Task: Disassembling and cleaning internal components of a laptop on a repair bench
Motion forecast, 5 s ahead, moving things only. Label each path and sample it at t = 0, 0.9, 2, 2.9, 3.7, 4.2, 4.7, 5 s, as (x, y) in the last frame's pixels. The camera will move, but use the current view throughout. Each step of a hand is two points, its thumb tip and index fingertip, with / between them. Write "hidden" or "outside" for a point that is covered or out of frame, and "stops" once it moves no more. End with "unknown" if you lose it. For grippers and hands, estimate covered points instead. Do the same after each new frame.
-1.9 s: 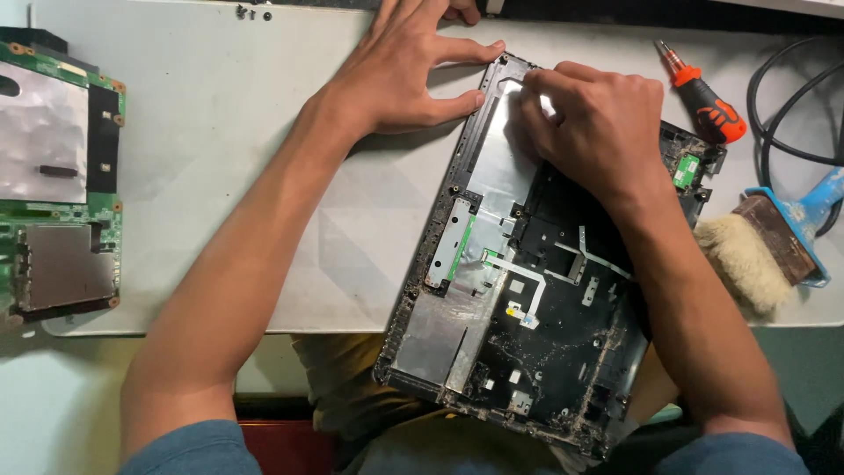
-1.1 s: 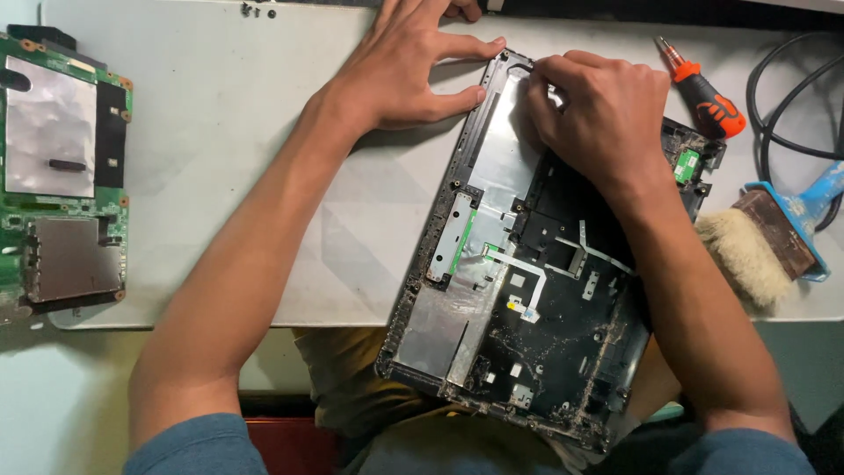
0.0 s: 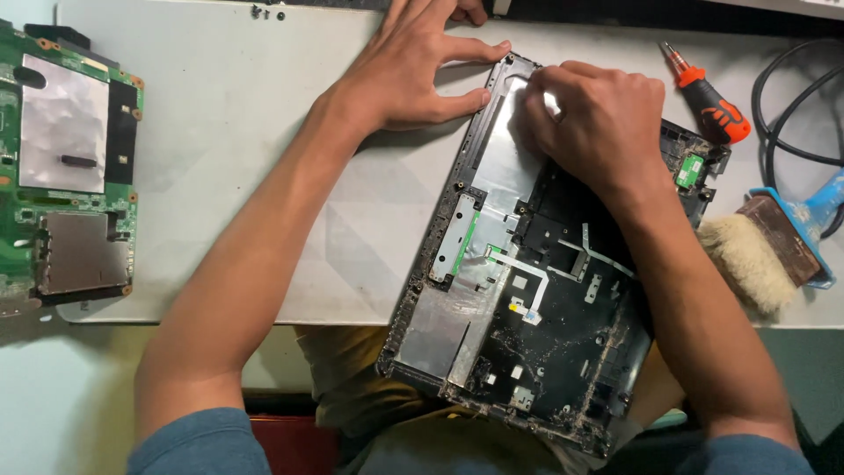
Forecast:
curved metal tweezers: (526, 79) (534, 67) (534, 63) (548, 68) (534, 78) (529, 83) (683, 9) outside
left hand: (490, 92)/(508, 57) (488, 94)/(508, 56) (489, 92)/(509, 55) (487, 93)/(508, 57) (487, 93)/(507, 55) (487, 93)/(507, 55) (535, 113)/(515, 46) (522, 178)/(500, 47)
right hand: (532, 87)/(537, 97) (540, 74)/(549, 86) (538, 73)/(550, 90) (553, 83)/(564, 91) (540, 93)/(546, 97) (533, 95)/(542, 103) (670, 3)/outside (668, 1)/outside

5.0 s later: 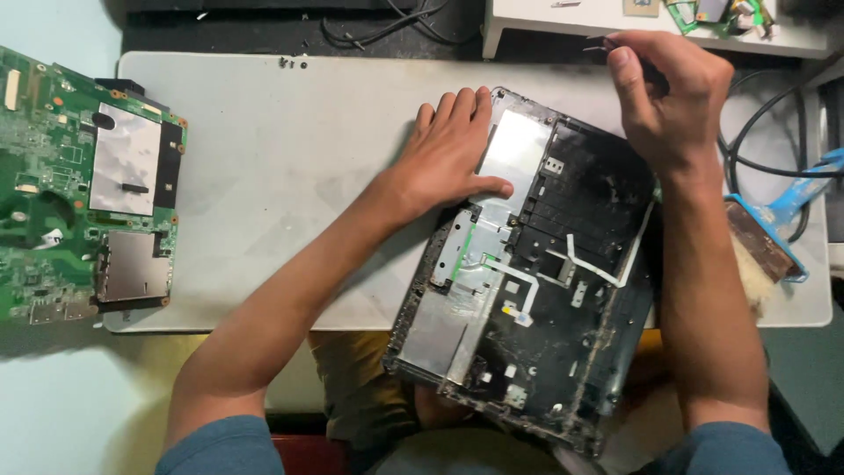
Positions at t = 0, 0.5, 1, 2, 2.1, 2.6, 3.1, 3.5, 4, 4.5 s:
black laptop palmrest casing: (537, 273) (381, 235) (374, 244) (372, 242) (370, 242) (370, 242) (370, 240) (373, 240) (374, 236) (379, 234)
curved metal tweezers: (615, 44) (570, 113) (530, 132) (524, 135) (522, 133) (523, 135) (524, 133) (525, 148) (566, 152) (590, 161)
left hand: (513, 196)/(488, 86) (431, 139)/(508, 104) (501, 171)/(506, 120) (512, 176)/(504, 123) (510, 173)/(504, 120) (509, 174)/(506, 118) (506, 164)/(505, 118) (501, 144)/(507, 117) (490, 120)/(508, 118) (475, 108)/(477, 57)
right hand: (620, 48)/(612, 43) (557, 111)/(557, 113) (534, 133)/(532, 136) (530, 132)/(533, 146) (531, 131)/(533, 144) (530, 133)/(542, 157) (530, 130)/(541, 151) (531, 145)/(537, 160) (576, 141)/(568, 148) (695, 100)/(693, 106)

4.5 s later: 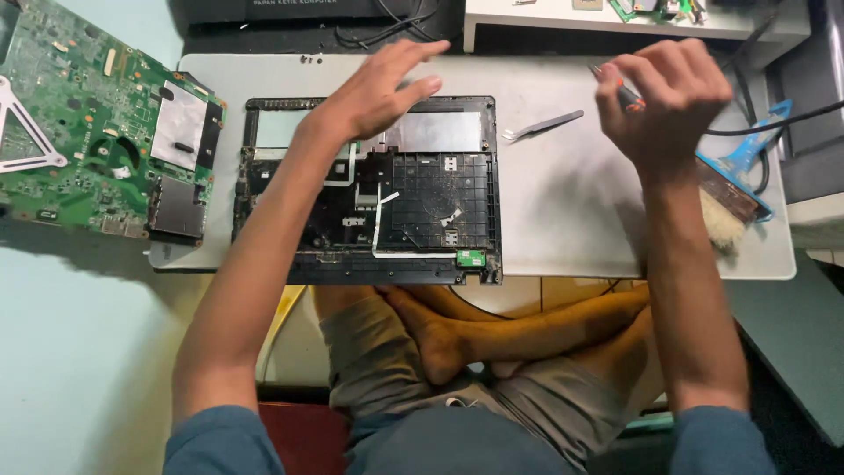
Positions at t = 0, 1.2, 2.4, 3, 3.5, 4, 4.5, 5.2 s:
blue-handled paintbrush: (732, 185) (713, 238) (397, 69) (383, 60) (381, 59) (424, 53) (396, 76) (384, 71)
left hand: (438, 80)/(445, 44) (327, 196)/(328, 155) (328, 193)/(333, 154) (330, 194)/(331, 156) (328, 194)/(330, 156) (335, 195)/(326, 154) (327, 194)/(327, 159) (328, 192)/(323, 155)
right hand: (616, 66)/(616, 72) (719, 247)/(711, 256) (415, 79)/(417, 47) (407, 79)/(406, 53) (394, 76)/(400, 52) (441, 68)/(449, 55) (391, 97)/(390, 70) (387, 101)/(383, 72)

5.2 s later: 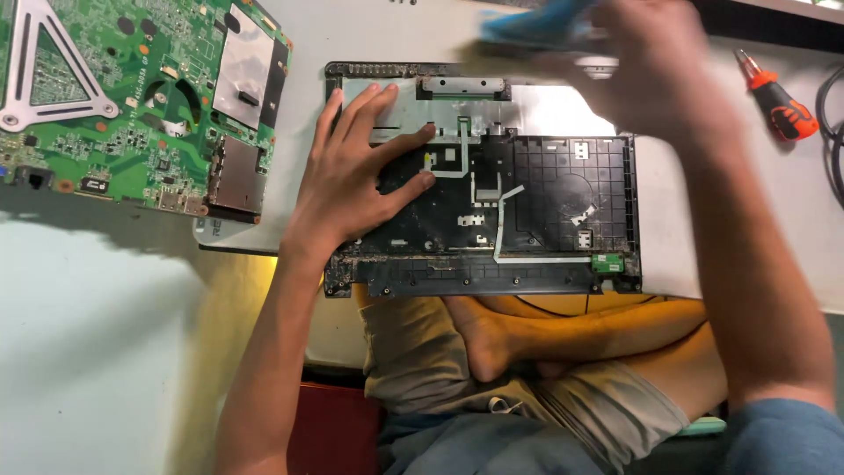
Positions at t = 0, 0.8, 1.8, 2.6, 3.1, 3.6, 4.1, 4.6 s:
black laptop palmrest casing: (480, 179) (484, 183) (481, 181) (483, 181) (488, 186) (499, 212) (499, 195) (497, 204)
blue-handled paintbrush: (534, 30) (614, 18) (462, 83) (616, 34) (708, 5) (471, 119) (582, 27) (616, 51)
left hand: (431, 177)/(438, 131) (433, 175)/(433, 132) (429, 176)/(432, 134) (433, 178)/(429, 131) (440, 189)/(438, 138) (447, 219)/(446, 165) (446, 204)/(444, 150) (450, 207)/(441, 160)
right hand: (519, 69)/(529, 32) (634, 53)/(654, 8) (477, 107)/(473, 67) unknown

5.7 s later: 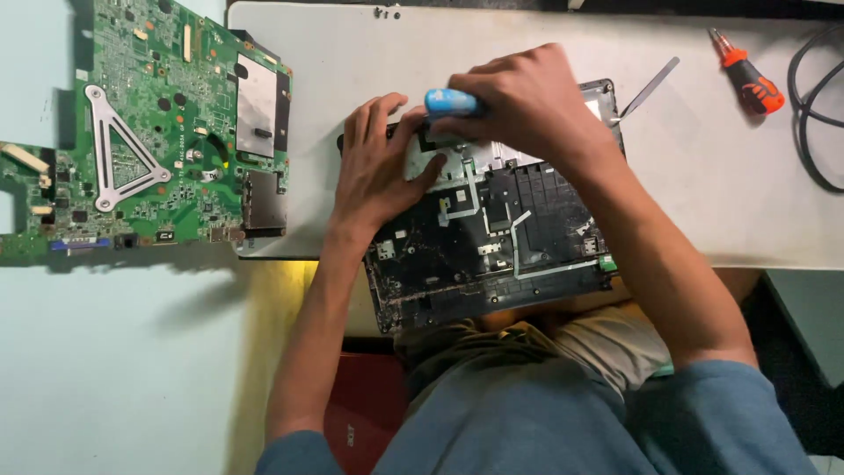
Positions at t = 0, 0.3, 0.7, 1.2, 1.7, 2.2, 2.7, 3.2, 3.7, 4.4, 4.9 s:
blue-handled paintbrush: (448, 106) (588, 63) (579, 85) (640, 51) (439, 102) (463, 92) (532, 63) (451, 88) (532, 73) (633, 43) (812, 182)
left hand: (444, 158)/(422, 112) (443, 154)/(444, 106) (449, 156)/(450, 119) (447, 158)/(448, 121) (453, 165)/(422, 116) (448, 163)/(415, 98) (449, 162)/(418, 110) (449, 165)/(411, 102) (452, 164)/(426, 120) (445, 161)/(442, 115) (448, 160)/(439, 127)
right hand: (431, 125)/(466, 107) (556, 77)/(578, 58) (546, 93)/(575, 74) (619, 59)/(668, 74) (420, 129)/(449, 108) (436, 125)/(452, 92) (507, 84)/(556, 64) (414, 106)/(440, 82) (510, 95)/(560, 88) (612, 62)/(652, 36) outside

